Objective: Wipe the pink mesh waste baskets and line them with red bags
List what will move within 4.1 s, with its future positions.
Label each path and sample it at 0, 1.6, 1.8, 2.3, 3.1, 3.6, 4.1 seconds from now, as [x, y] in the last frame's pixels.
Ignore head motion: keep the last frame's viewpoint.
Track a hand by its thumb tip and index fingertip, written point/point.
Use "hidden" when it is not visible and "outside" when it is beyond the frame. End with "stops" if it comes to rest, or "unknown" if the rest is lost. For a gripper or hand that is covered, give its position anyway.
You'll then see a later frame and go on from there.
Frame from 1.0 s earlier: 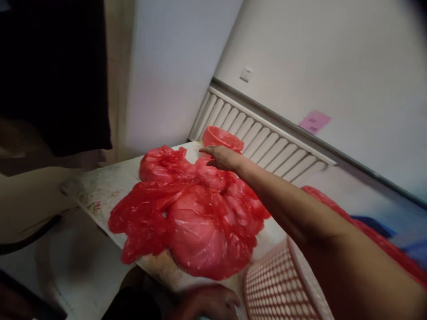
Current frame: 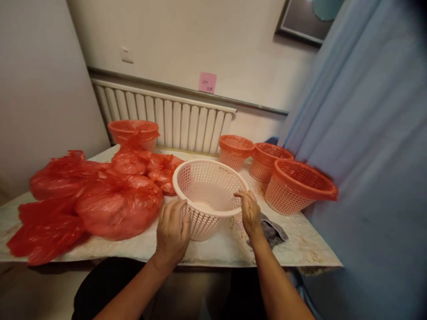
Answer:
pale pink mesh waste basket: [208, 197] [195, 192] [195, 191] [197, 190] [203, 190] [203, 194] [202, 195]
gray cleaning cloth: [272, 233] [264, 234] [270, 230] [278, 220] [215, 222] [220, 216] [225, 219]
left hand: [184, 213]/[186, 203] [217, 213]/[207, 219] [217, 214]/[207, 220] [216, 215]/[207, 220] [209, 216]/[204, 222] [193, 210]/[191, 211] [191, 207]/[186, 210]
right hand: [244, 199]/[233, 196] [279, 228]/[281, 232] [287, 220]/[289, 218] [296, 193]/[298, 191] [218, 221]/[214, 209] [220, 209]/[219, 203] [224, 207]/[222, 203]

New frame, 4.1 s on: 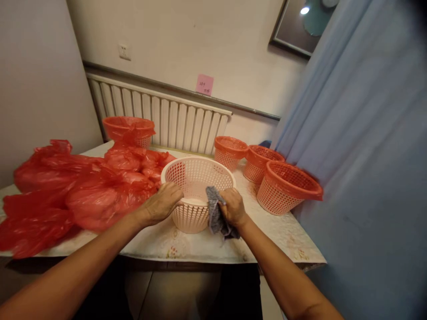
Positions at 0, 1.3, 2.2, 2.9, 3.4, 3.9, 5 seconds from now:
pale pink mesh waste basket: [197, 193] [200, 185] [194, 193] [190, 197] [216, 218] [211, 209] [213, 205]
gray cleaning cloth: [218, 213] [199, 213] [218, 213] [230, 203] [239, 195] [234, 206] [224, 206]
left hand: [185, 200]/[180, 203] [188, 197]/[187, 201] [172, 189]/[169, 198] [175, 198]/[172, 208] [195, 210]/[193, 219] [201, 218]/[204, 220] [198, 219]/[203, 217]
right hand: [217, 201]/[216, 198] [201, 196]/[202, 194] [221, 197]/[216, 196] unknown

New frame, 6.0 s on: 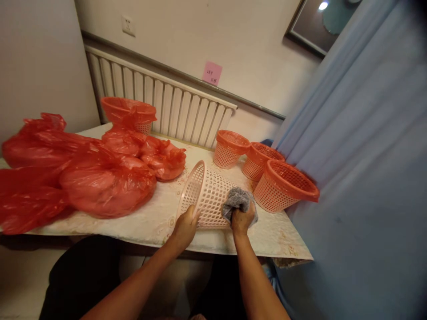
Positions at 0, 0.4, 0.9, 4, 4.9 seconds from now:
gray cleaning cloth: [218, 199] [215, 199] [217, 193] [207, 202] [206, 199]
left hand: [198, 211]/[199, 214] [199, 214]/[202, 210] [198, 211]/[200, 213] [198, 219]/[200, 217] [193, 231]/[196, 232]

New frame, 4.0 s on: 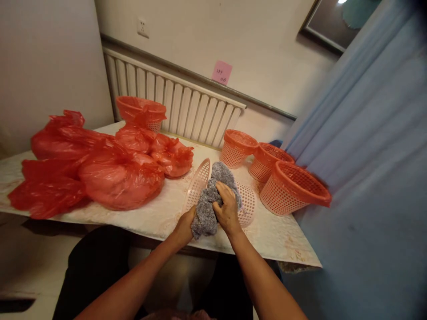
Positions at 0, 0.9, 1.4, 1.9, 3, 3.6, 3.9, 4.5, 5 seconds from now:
gray cleaning cloth: [213, 200] [213, 197] [217, 203] hidden [210, 204] [242, 211] [235, 217] [208, 203] [209, 202]
left hand: [204, 216]/[206, 214] [198, 228]/[202, 228] [215, 213]/[219, 201] [210, 210]/[213, 201] [208, 221]/[215, 209] [207, 209]/[212, 197] [207, 208]/[212, 197] [205, 218]/[211, 204] [209, 208]/[214, 197]
right hand: [217, 201]/[213, 184] [218, 181]/[211, 169] [223, 189]/[217, 180] unknown

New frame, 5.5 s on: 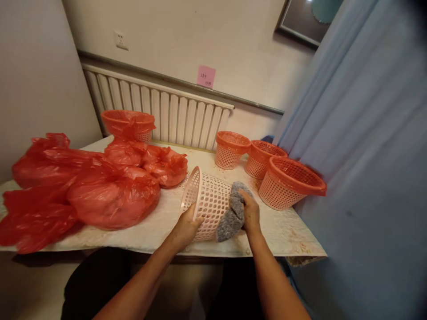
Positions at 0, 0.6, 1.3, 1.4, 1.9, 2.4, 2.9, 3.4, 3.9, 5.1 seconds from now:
gray cleaning cloth: [234, 213] [216, 219] [239, 215] [238, 218] [207, 213] [233, 208] [217, 219] [206, 207] [210, 210] [205, 213]
left hand: [203, 217]/[207, 205] [203, 223]/[208, 211] [199, 223]/[203, 213] [199, 224]/[203, 215] [200, 228]/[206, 221] [200, 227]/[205, 217] [202, 229]/[209, 220] [199, 235]/[207, 232] [210, 214]/[213, 205] [206, 225]/[211, 217]
right hand: [238, 200]/[234, 191] [221, 232]/[212, 213] [252, 208]/[248, 195] [252, 214]/[249, 200] [209, 222]/[200, 203] [247, 201]/[244, 189] [220, 235]/[215, 216] [213, 195]/[207, 181] [214, 200]/[208, 187] [213, 207]/[206, 191]

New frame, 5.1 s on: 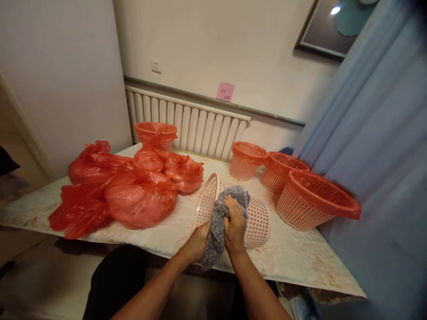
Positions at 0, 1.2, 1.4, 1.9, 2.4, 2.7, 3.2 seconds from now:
gray cleaning cloth: [222, 222] [255, 237] [248, 242] [219, 227] [221, 227] [235, 227] [250, 243]
right hand: [230, 217]/[223, 200] [266, 233]/[264, 218] [256, 244]/[257, 226] [226, 221]/[219, 202] [230, 215]/[224, 195] [246, 217]/[239, 204] [258, 245]/[257, 225]

